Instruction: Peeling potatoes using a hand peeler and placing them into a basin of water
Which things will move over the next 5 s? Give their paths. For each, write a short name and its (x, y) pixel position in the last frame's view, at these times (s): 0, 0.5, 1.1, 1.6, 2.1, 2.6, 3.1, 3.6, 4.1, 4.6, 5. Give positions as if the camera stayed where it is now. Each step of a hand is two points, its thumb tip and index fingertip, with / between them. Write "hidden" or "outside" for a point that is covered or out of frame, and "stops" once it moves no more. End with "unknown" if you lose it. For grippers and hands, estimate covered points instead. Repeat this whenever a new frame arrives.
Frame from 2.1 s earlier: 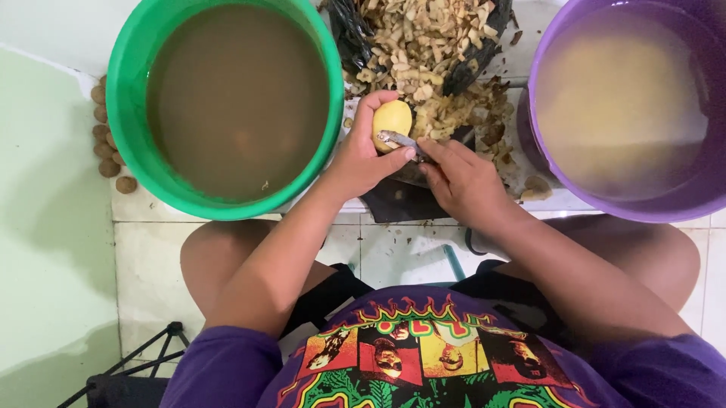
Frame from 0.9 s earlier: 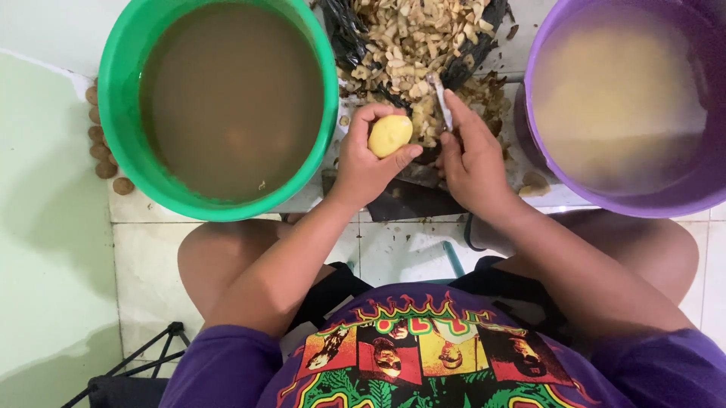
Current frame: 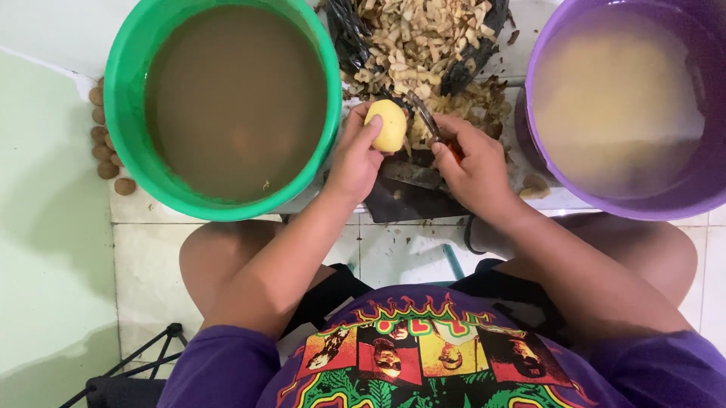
peeled yellow potato: (387, 126) (402, 138) (384, 130) (392, 132) (388, 141) (381, 161) (398, 195) (379, 178) (388, 184) (388, 188) (385, 190)
orange-handled metal peeler: (434, 129) (455, 135) (426, 140) (416, 147) (425, 138) (440, 158) (437, 169) (431, 177) (423, 201) (421, 197) (419, 196)
left hand: (376, 118)/(379, 107) (402, 159)/(401, 110) (401, 149)/(392, 105) (407, 157)/(395, 107) (423, 153)/(396, 122) (389, 172)/(381, 135) (410, 205)/(406, 157) (393, 201)/(372, 150) (409, 216)/(390, 157) (411, 218)/(390, 157) (411, 216)/(389, 168)
right hand: (438, 142)/(437, 115) (445, 144)/(447, 114) (429, 152)/(428, 128) (422, 157)/(418, 137) (435, 151)/(432, 128) (439, 171)/(444, 144) (436, 185)/(442, 159) (433, 191)/(439, 164) (426, 211)/(428, 188) stops

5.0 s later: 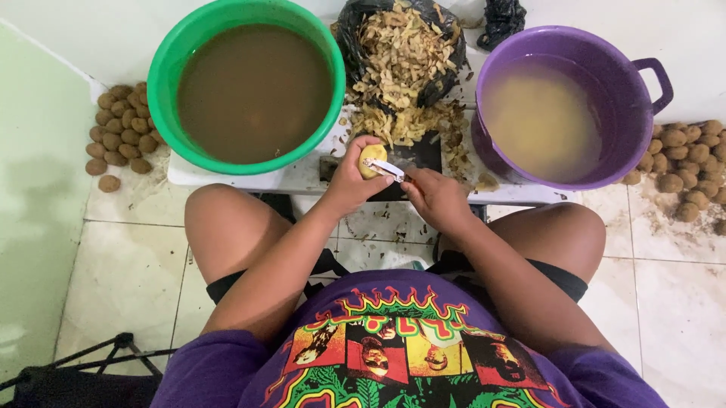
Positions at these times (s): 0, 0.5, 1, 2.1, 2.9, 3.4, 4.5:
peeled yellow potato: (372, 160) (370, 164) (371, 159) (369, 161) (387, 177) (376, 163) (377, 157)
orange-handled metal peeler: (398, 175) (402, 169) (400, 172) (402, 171) (412, 157) (413, 155) (407, 161)
left hand: (392, 181)/(377, 145) (395, 173)/(374, 150) (394, 177)/(379, 143) (394, 174)/(377, 145) (385, 185)/(395, 156) (392, 182)/(377, 136) (390, 172)/(377, 142)
right hand: (402, 182)/(403, 169) (407, 180)/(408, 170) (404, 181)/(406, 169) (407, 182)/(408, 172) (415, 170)/(422, 156) (415, 169)/(421, 156) (411, 173)/(417, 161)

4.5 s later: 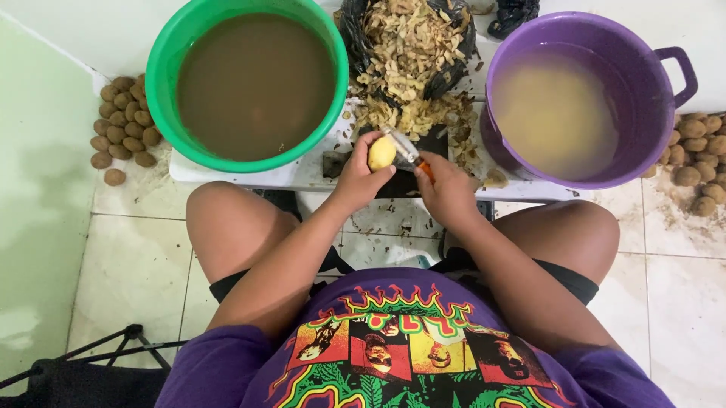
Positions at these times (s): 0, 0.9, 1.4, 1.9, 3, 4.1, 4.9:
orange-handled metal peeler: (413, 156) (407, 165) (412, 159) (427, 150) (406, 167) stops
right hand: (417, 169)/(423, 156) (411, 175)/(415, 162) (416, 171)/(423, 160) (426, 159)/(437, 150) (408, 178)/(413, 164) (414, 178)/(415, 169) (413, 177)/(412, 172)

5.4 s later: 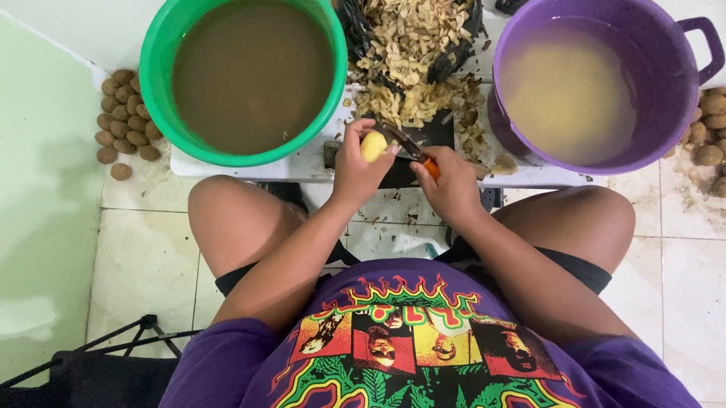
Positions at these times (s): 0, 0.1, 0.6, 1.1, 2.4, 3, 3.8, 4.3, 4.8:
peeled yellow potato: (372, 146) (370, 146) (363, 143) (362, 138) (392, 156) (383, 146) (387, 149) (374, 156) (376, 153)
orange-handled metal peeler: (415, 152) (417, 148) (421, 148) (435, 146) (435, 129) (440, 125) (418, 139) (437, 129) (435, 134)
left hand: (395, 149)/(370, 125) (395, 148)/(370, 126) (393, 149)/(348, 106) (388, 147)/(349, 99) (407, 175)/(391, 137) (377, 153)/(383, 125) (373, 145)/(386, 125) (367, 148)/(387, 142) (364, 138)/(385, 131)
right hand: (414, 163)/(424, 154) (418, 161)/(429, 150) (420, 161)/(431, 149) (433, 158)/(444, 145) (438, 144)/(442, 127) (448, 149)/(440, 116) (424, 157)/(421, 134) (438, 151)/(429, 124) (436, 159)/(424, 129)

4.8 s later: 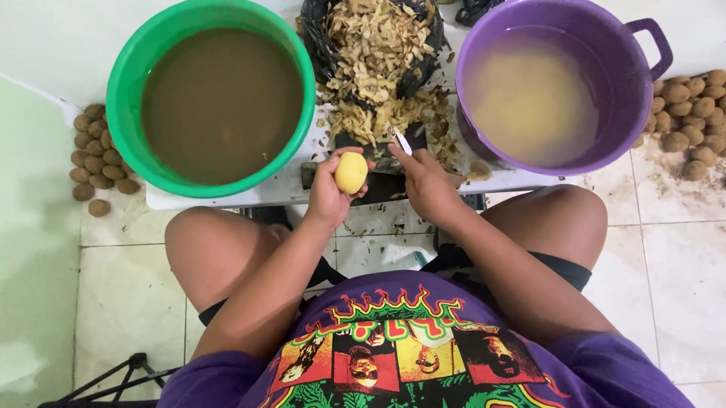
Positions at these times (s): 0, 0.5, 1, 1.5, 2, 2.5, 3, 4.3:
peeled yellow potato: (351, 172) (340, 177) (297, 212) (309, 190) (344, 159) (350, 153) (367, 162) (356, 162)
orange-handled metal peeler: (406, 148) (391, 155) (344, 187) (357, 180) (395, 170) (398, 163) (401, 160) (374, 173)
left hand: (337, 159)/(358, 150) (330, 166)/(346, 155) (283, 204)/(300, 187) (295, 188)/(307, 168) (334, 158)/(341, 138) (350, 157)/(347, 134) (376, 178)/(362, 144) (374, 183)/(355, 141)
right hand: (410, 173)/(395, 145) (396, 184)/(384, 139) (358, 215)/(327, 181) (368, 198)/(353, 155) (393, 176)/(391, 152) (396, 174)/(400, 158) (396, 171)/(391, 150) (388, 186)/(381, 166)

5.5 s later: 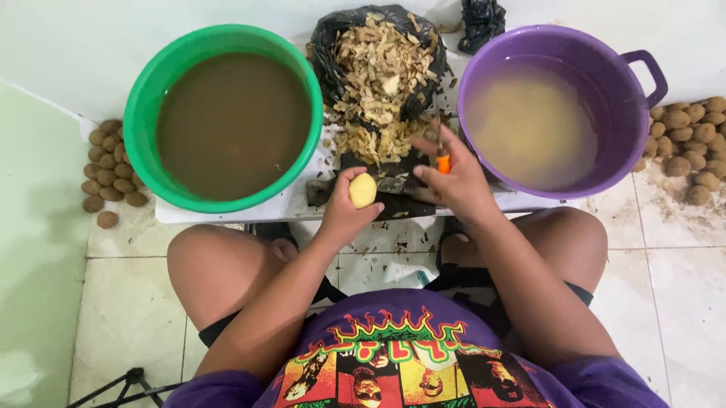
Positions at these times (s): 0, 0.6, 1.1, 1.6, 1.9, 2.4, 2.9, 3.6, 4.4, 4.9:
peeled yellow potato: (362, 190) (340, 167) (357, 173) (357, 190) (359, 188) (351, 196) (360, 199) (354, 189) (360, 199) (366, 198)
orange-handled metal peeler: (441, 147) (432, 162) (418, 166) (386, 203) (382, 200) (410, 179) (421, 182) (390, 192) (382, 190) (391, 176)
left hand: (384, 207)/(365, 173) (335, 167)/(337, 141) (371, 191)/(356, 147) (375, 210)/(361, 178) (384, 203)/(367, 178) (379, 203)/(353, 184) (377, 209)/(362, 184) (369, 199)/(357, 171) (386, 207)/(360, 188) (380, 209)/(360, 179)
right hand: (416, 172)/(435, 119) (422, 182)/(424, 162) (418, 185)/(421, 170) (393, 209)/(391, 202) (393, 210)/(392, 197) (412, 191)/(415, 184) (423, 189)/(416, 186) (397, 203)/(392, 179) (392, 205)/(390, 183) (401, 200)/(383, 182)

